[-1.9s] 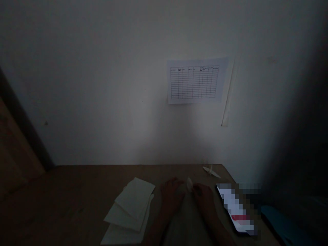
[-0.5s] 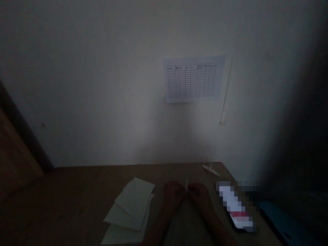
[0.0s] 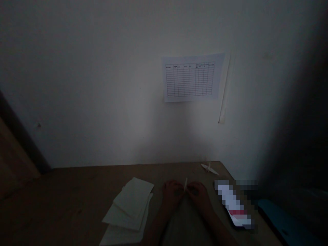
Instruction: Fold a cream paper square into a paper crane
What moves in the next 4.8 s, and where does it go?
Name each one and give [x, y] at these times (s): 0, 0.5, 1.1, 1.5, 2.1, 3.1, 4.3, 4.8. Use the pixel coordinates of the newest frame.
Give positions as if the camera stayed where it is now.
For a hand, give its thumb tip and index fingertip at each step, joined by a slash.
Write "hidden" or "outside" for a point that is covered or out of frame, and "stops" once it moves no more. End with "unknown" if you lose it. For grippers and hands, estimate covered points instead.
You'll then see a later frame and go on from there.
left hand: [184, 191]/[185, 189] [182, 193]/[184, 189] [178, 188]/[181, 187] [179, 187]/[181, 187] [179, 189]/[181, 187] [178, 188]/[180, 182] [184, 194]/[184, 190] [185, 193]/[185, 191]

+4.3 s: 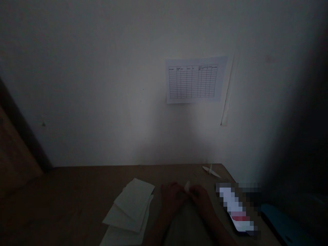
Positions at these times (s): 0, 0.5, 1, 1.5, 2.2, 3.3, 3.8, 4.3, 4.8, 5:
left hand: [185, 196]/[185, 192] [186, 195]/[186, 193] [184, 194]/[185, 192] [184, 193]/[184, 192] [182, 196]/[183, 195] [184, 198]/[185, 189] [185, 196]/[185, 184] [183, 197]/[183, 187] [186, 199]/[183, 192] [185, 201]/[184, 192]

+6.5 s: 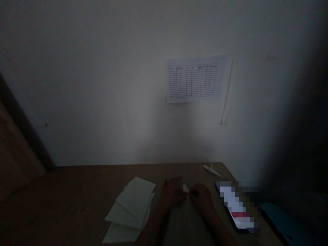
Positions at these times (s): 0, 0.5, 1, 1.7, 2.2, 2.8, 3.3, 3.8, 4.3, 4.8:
left hand: [186, 198]/[185, 194] [186, 198]/[186, 186] [186, 197]/[184, 182] [185, 198]/[185, 184] [185, 199]/[185, 187] [183, 196]/[184, 193] stops
right hand: [191, 194]/[190, 194] [191, 194]/[190, 193] [191, 194]/[189, 193] [192, 194]/[188, 188] [192, 194]/[187, 190] [192, 194]/[187, 194] stops

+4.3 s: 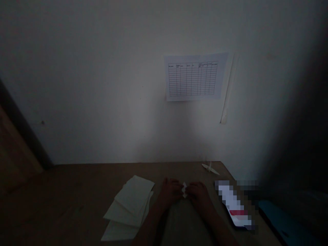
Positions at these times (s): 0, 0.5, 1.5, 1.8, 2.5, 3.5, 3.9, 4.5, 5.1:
left hand: [183, 197]/[184, 194] [183, 196]/[184, 193] [184, 197]/[184, 193] [183, 197]/[184, 192] [182, 194]/[183, 191] [183, 196]/[185, 192] [182, 195]/[183, 191] [182, 196]/[183, 190] [181, 195]/[180, 179]
right hand: [190, 196]/[184, 194] [190, 196]/[185, 193] [190, 196]/[184, 194] [191, 195]/[185, 195] [189, 192]/[186, 192] [190, 194]/[185, 192] [190, 195]/[185, 193] [189, 195]/[187, 188] [189, 195]/[186, 186]

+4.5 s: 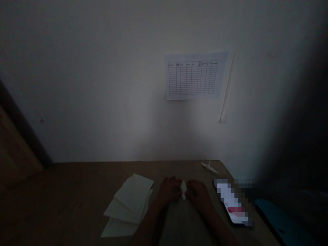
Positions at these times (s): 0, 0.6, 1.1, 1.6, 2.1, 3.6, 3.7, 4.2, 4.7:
partly folded cream paper: [183, 190] [183, 188] [183, 188] [186, 181] [184, 187] [185, 193] [185, 193] [185, 192] [185, 190]
left hand: [180, 194]/[182, 188] [180, 193]/[179, 178] [181, 193]/[179, 178] [181, 193]/[179, 177] [179, 191]/[179, 179] [181, 197]/[181, 186] stops
right hand: [188, 193]/[186, 187] [188, 193]/[185, 185] [188, 192]/[185, 184] [194, 186]/[190, 182] [188, 190]/[185, 190] [189, 193]/[186, 188] [188, 195]/[186, 189] [189, 196]/[186, 187] [189, 193]/[187, 190]

